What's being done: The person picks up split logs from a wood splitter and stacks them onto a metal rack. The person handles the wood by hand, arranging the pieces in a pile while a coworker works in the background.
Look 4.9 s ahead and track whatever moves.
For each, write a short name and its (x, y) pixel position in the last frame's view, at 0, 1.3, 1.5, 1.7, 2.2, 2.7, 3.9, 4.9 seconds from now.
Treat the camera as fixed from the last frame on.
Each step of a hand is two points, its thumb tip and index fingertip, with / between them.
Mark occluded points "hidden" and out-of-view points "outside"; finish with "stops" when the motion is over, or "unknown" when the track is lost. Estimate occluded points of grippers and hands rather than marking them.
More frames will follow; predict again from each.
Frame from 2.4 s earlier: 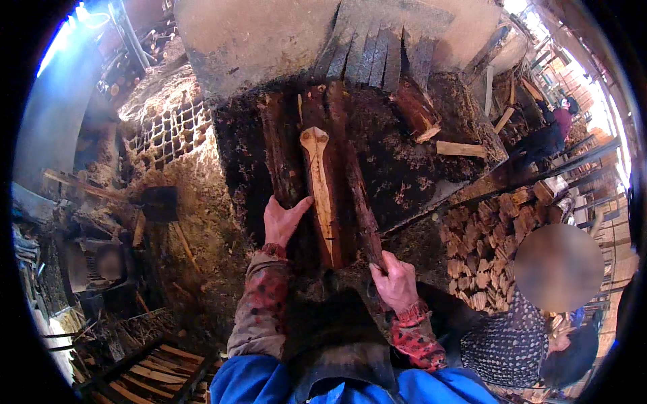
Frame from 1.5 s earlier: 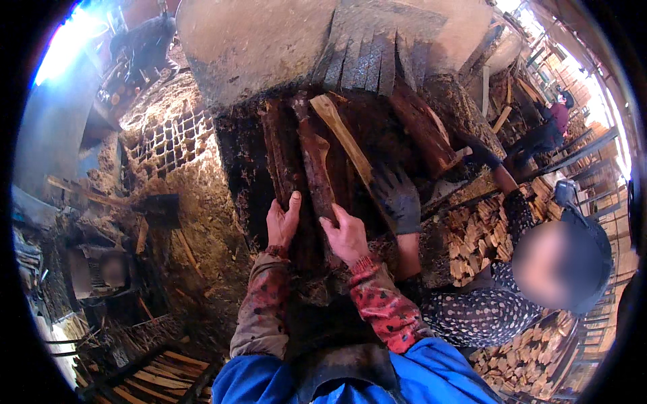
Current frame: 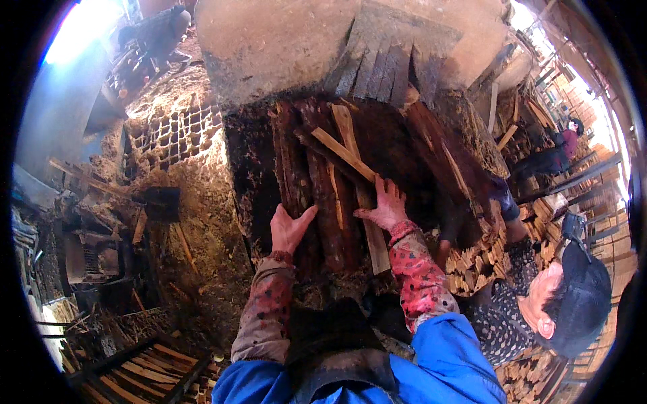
thick grey-brown bark slab: (342, 159) (306, 189) (303, 192) (303, 191) (301, 191) (301, 189) (301, 186) (295, 179)
tapered orange wood slat: (360, 190) (360, 190) (360, 190) (360, 190) (373, 184) (358, 171) (332, 226) (332, 226)
small orange wood splinter: hidden (298, 173) (257, 201) stops
narrow wavy-edged bark slab: hidden hidden hidden hidden hidden hidden (364, 160) (313, 175)
left hand: (313, 207)/(294, 202) (301, 199)/(292, 203) (307, 203)/(290, 204) (311, 205)/(296, 204) (306, 205)/(279, 205) (310, 205)/(290, 205) (300, 202)/(284, 207) (299, 197)/(289, 204)
right hand: (358, 212)/(381, 174) (328, 184)/(338, 174) (327, 200)/(336, 187) (355, 206)/(362, 194) (377, 211)/(391, 192) (372, 196)/(381, 191) (352, 205)/(361, 194) (325, 221)/(337, 205)

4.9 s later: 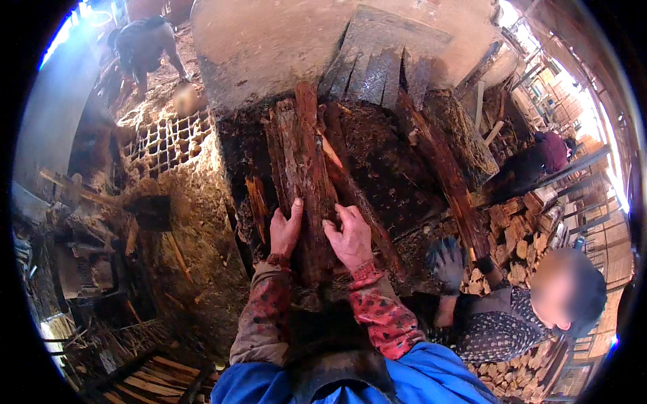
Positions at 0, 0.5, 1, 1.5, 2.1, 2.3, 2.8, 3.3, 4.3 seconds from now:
thick grey-brown bark slab: (293, 182) (290, 179) (288, 181) (289, 182) (287, 192) (275, 208) (277, 216) stops
tapered orange wood slat: (335, 227) (335, 227) (335, 227) (335, 227) (335, 241) (327, 261) (328, 275) (328, 275) hidden
narrow wavy-edged bark slab: (313, 177) (313, 181) (313, 182) (315, 183) (314, 194) (304, 209) (305, 218) (302, 217) hidden
dark red slab with pale tip: (361, 207) (353, 195) (357, 201) (344, 183) (341, 188) (333, 199) (331, 206) (337, 214) (337, 214)
long reddish splintered bark slab: hidden hidden hidden hidden hidden hidden (349, 179) (348, 188) (318, 218)
left hand: (299, 200)/(288, 208) (305, 202)/(290, 205) (303, 203)/(290, 205) (305, 206)/(290, 207) (306, 219)/(294, 216) (294, 243)/(282, 238) (304, 250)/(284, 245) stops
right hand: (327, 222)/(338, 206) (376, 240)/(392, 226) (368, 252)/(387, 232) (348, 219)/(359, 204) (335, 208)/(349, 186) (328, 229)/(341, 204) (329, 240)/(338, 217) (357, 236)/(370, 213) (340, 293)/(338, 277)

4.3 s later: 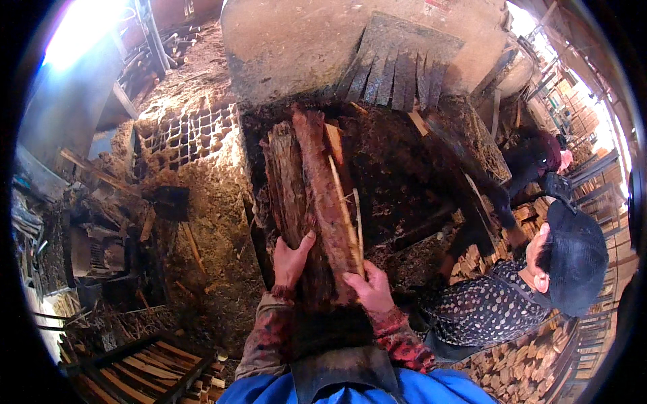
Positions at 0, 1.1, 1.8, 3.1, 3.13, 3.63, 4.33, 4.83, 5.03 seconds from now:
thick grey-brown bark slab: (292, 204) (287, 201) (284, 202) (284, 202) (283, 203) (285, 197) (280, 196) stops
long reddish splintered bark slab: (330, 202) (312, 202) stops
short pale split wood piece: hidden (374, 147) (350, 172) (337, 169) stops
dark blackish bark slab: hidden hidden hidden (373, 176) (371, 173) (348, 185) (340, 184) stops
wide rough orange bark slab: hidden hidden hidden hidden hidden hidden hidden (380, 177) (367, 164)
left hand: (310, 233)/(298, 232) (311, 235)/(296, 231) (307, 235)/(291, 232) (308, 235)/(293, 231) (308, 235)/(293, 231) (307, 232)/(295, 228) (301, 236)/(285, 233) stops
right hand: (346, 275)/(345, 261) (398, 174)/(407, 163) (359, 223)/(365, 214) (377, 241)/(394, 219) (377, 242)/(393, 221) (336, 264)/(352, 238) (360, 253)/(370, 236) (391, 215)/(401, 199) (394, 211)/(398, 200)

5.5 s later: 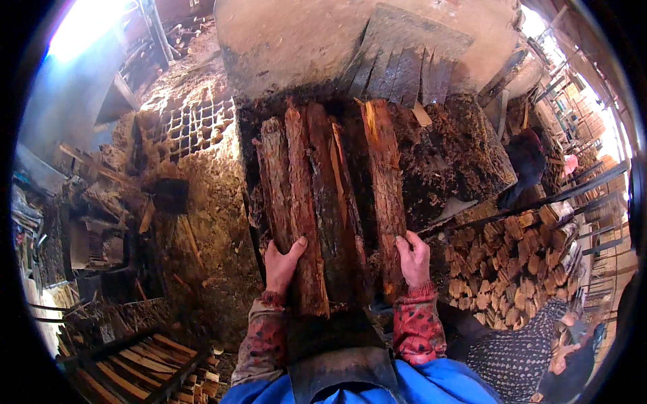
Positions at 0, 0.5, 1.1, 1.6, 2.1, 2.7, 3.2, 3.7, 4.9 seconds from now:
thick grey-brown bark slab: (278, 200) (279, 202) (277, 205) (275, 201) (275, 193) (274, 190) (273, 189) (271, 189) (267, 189)
wide rough orange bark slab: (387, 194) (325, 202) (319, 205) (310, 208) (308, 204) (307, 200) (306, 201) (304, 205) (298, 207)
short narrow brown wood strip: hidden hidden hidden hidden hidden (421, 138) (421, 138) (421, 138) (448, 163)
left hand: (303, 239)/(287, 234) (304, 239)/(288, 234) (300, 240)/(288, 234) (294, 237)/(286, 234) (293, 236)/(286, 234) (291, 231)/(285, 229) (290, 233)/(284, 231) (288, 234)/(281, 232) (280, 240)/(269, 240)
right hand: (399, 237)/(397, 233) (339, 243)/(349, 220) (342, 260)/(353, 233) (327, 269)/(338, 243) (317, 273)/(332, 243) (323, 267)/(331, 239) (332, 257)/(337, 237) (398, 215)/(407, 204) (449, 224)/(462, 202)

